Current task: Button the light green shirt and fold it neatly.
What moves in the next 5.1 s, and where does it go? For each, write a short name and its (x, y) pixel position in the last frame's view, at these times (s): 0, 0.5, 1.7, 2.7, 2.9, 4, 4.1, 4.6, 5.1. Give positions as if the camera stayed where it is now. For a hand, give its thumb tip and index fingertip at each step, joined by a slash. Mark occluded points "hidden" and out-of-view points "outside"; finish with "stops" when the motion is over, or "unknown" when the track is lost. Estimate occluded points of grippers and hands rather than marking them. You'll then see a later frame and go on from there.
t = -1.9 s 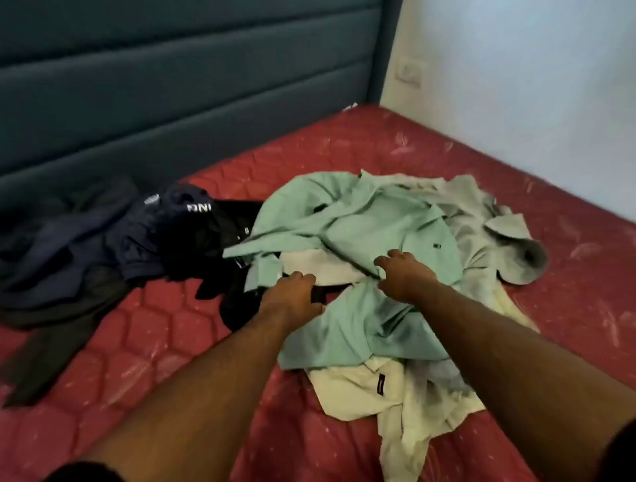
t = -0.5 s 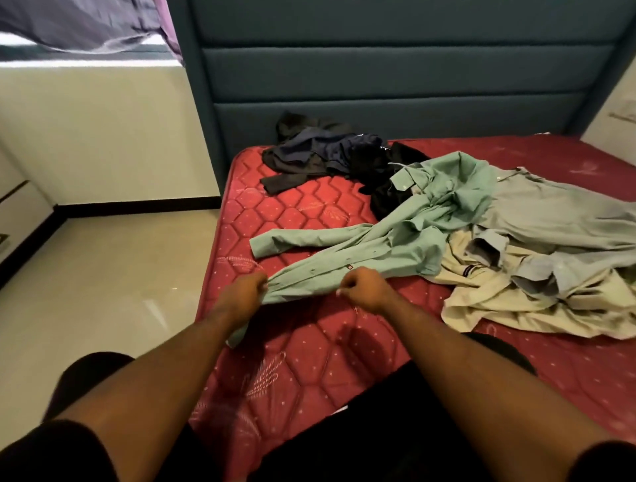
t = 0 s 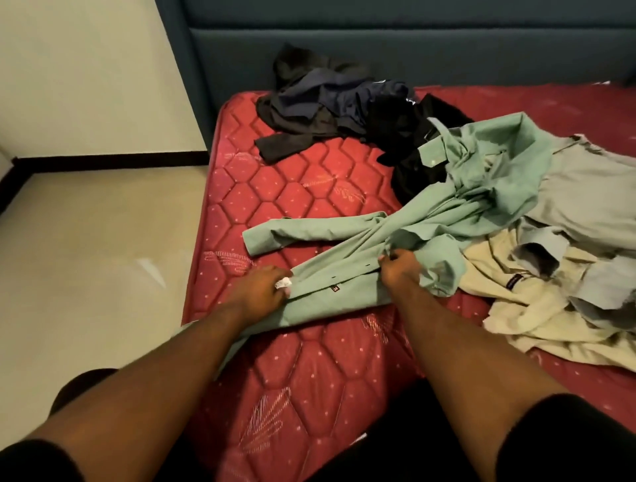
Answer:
light green shirt: (407, 234) (375, 257) (279, 95) (305, 300) (304, 294) (436, 284) (381, 351) (369, 319) (366, 316)
left hand: (288, 291)/(289, 278) (316, 295)/(312, 313) outside (223, 368)/(184, 364) (204, 360)/(185, 369) (335, 195)/(340, 158) (256, 237)/(239, 220) (255, 374)/(255, 366) (268, 366)/(274, 360)
right hand: (377, 256)/(382, 259) (299, 383)/(300, 376) outside (353, 369)/(349, 367) (375, 398)/(361, 379) (601, 274)/(559, 278) (397, 284)/(373, 274) (281, 394)/(271, 386) (280, 378)/(284, 374)

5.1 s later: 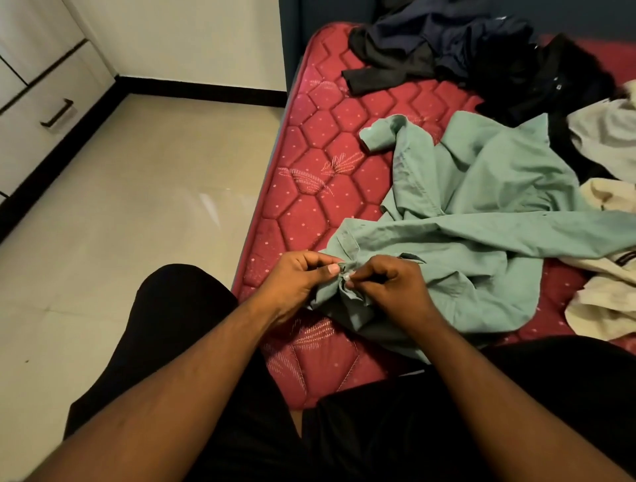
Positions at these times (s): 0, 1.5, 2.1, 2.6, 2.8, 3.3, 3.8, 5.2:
light green shirt: (457, 238) (473, 235) (463, 236) stops
left hand: (338, 271)/(344, 266) (354, 273)/(356, 263) (342, 272)/(347, 262) (340, 274)/(344, 271) (336, 271)/(340, 265) (329, 263)/(329, 261) (333, 260)/(343, 255) (357, 254)/(365, 245)
right hand: (348, 283)/(354, 280) (355, 266)/(353, 256) (350, 274)/(353, 268) (350, 275)/(349, 270) (349, 274)/(349, 272) (345, 269)/(339, 255) (347, 264)/(345, 257) (371, 262)/(367, 254)

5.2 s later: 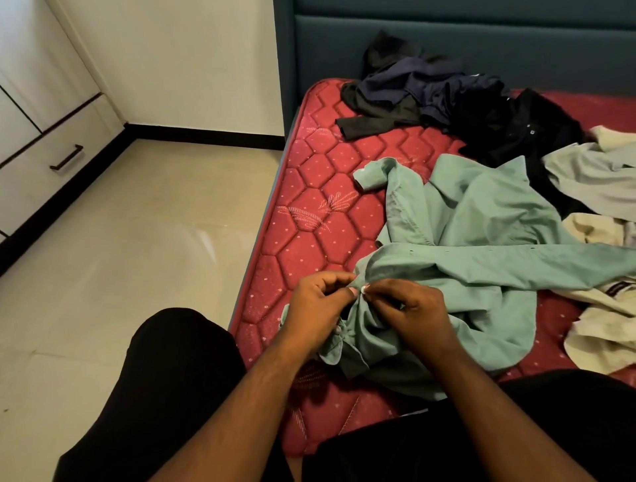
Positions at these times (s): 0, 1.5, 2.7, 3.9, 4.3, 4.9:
light green shirt: (452, 268) (439, 276) (436, 279) (430, 276) stops
left hand: (355, 290)/(363, 280) (321, 294)/(317, 288) (344, 294)/(337, 303) (358, 310)/(363, 300) (359, 301)/(359, 292) (358, 303)/(365, 293)
right hand: (369, 297)/(365, 289) (379, 307)/(386, 307) (365, 314)/(358, 306) (366, 311)/(364, 298) (367, 308)/(365, 302) (371, 300)/(376, 302)

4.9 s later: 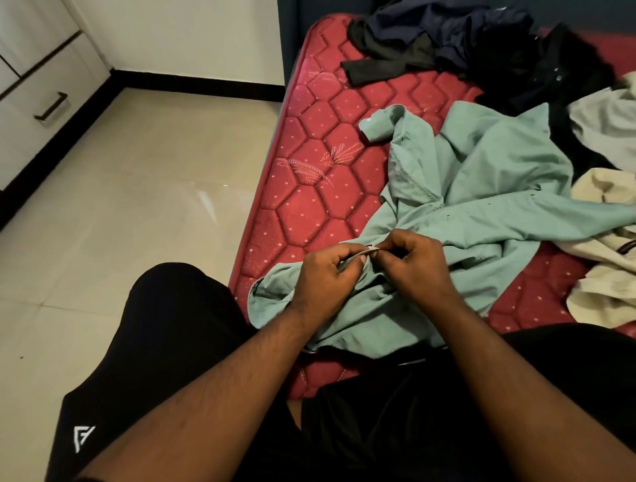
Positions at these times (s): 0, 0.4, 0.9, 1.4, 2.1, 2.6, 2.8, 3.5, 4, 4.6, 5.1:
light green shirt: (437, 227) (440, 223) (433, 227) (444, 223) (444, 215) (441, 216) (442, 216) (440, 217) (410, 250) (389, 183) (384, 192)
left hand: (360, 256)/(368, 246) (355, 264)/(360, 255) (336, 258)/(335, 253) (385, 242)/(389, 239) (393, 230)/(398, 228) (403, 243)/(404, 230) (403, 241)/(402, 229) (391, 247)/(398, 242) (344, 221)/(354, 217) (332, 27)/(346, 22) (312, 69)/(347, 54)
right hand: (374, 253)/(379, 256) (371, 258)/(378, 243) (399, 260)/(393, 248) (412, 255)/(406, 247) (409, 237)/(407, 232) (411, 246)/(412, 246) (408, 241)/(410, 237) (402, 242)/(407, 242) (420, 258)/(443, 252) (440, 121)/(484, 119) (593, 75)/(578, 63)

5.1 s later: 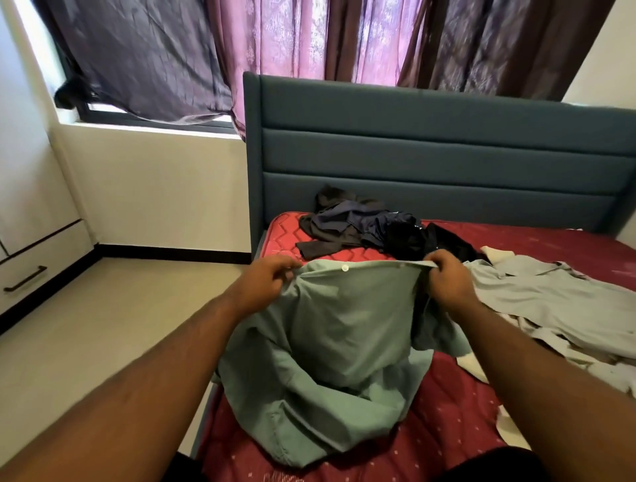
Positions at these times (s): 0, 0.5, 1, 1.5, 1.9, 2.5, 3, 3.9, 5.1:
light green shirt: (333, 348) (339, 366) (337, 375) (336, 375) (332, 369) (335, 370) (335, 371) (339, 369) (347, 371)
left hand: (280, 274)/(300, 266) (289, 328)/(299, 325) (306, 396)/(305, 397) (321, 393)/(328, 389) (333, 388)/(336, 384) (341, 402)/(342, 387) (344, 395)/(343, 392) (357, 375)/(348, 376) (359, 367)/(363, 360)
right hand: (435, 271)/(427, 265) (430, 302)/(445, 301) (364, 380)/(360, 378) (347, 438)/(349, 438) (355, 388)/(347, 383) (346, 398)/(342, 378) (349, 395)/(354, 395) (384, 413)/(379, 411) (398, 383)/(392, 372)

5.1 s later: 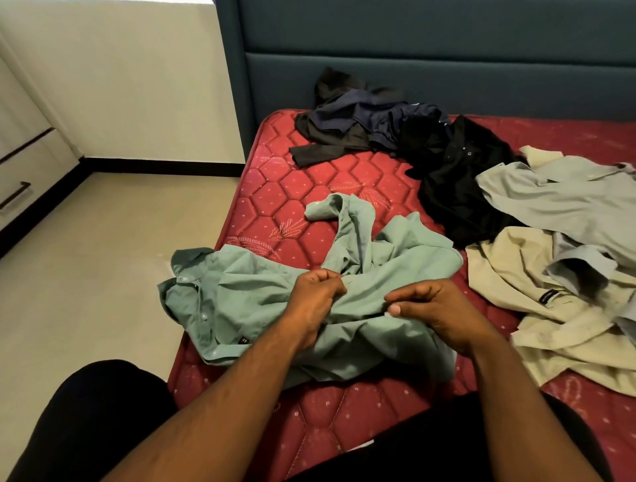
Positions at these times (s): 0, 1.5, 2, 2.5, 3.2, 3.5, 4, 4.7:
light green shirt: (328, 298) (314, 299) (311, 300) (315, 308) (312, 301) (318, 302) stops
left hand: (344, 293)/(349, 287) (371, 303)/(373, 287) (365, 299)/(376, 285) (319, 310)/(308, 326) (366, 278)/(371, 273) (374, 272)/(377, 273) (399, 284)/(403, 272) (391, 293)/(401, 284)
right hand: (389, 314)/(384, 301) (371, 304)/(367, 282) (371, 295)/(371, 295) (361, 319)/(366, 318) (409, 318)/(399, 299) (420, 299)/(426, 293) (405, 286)/(403, 279) (395, 288)/(397, 284)

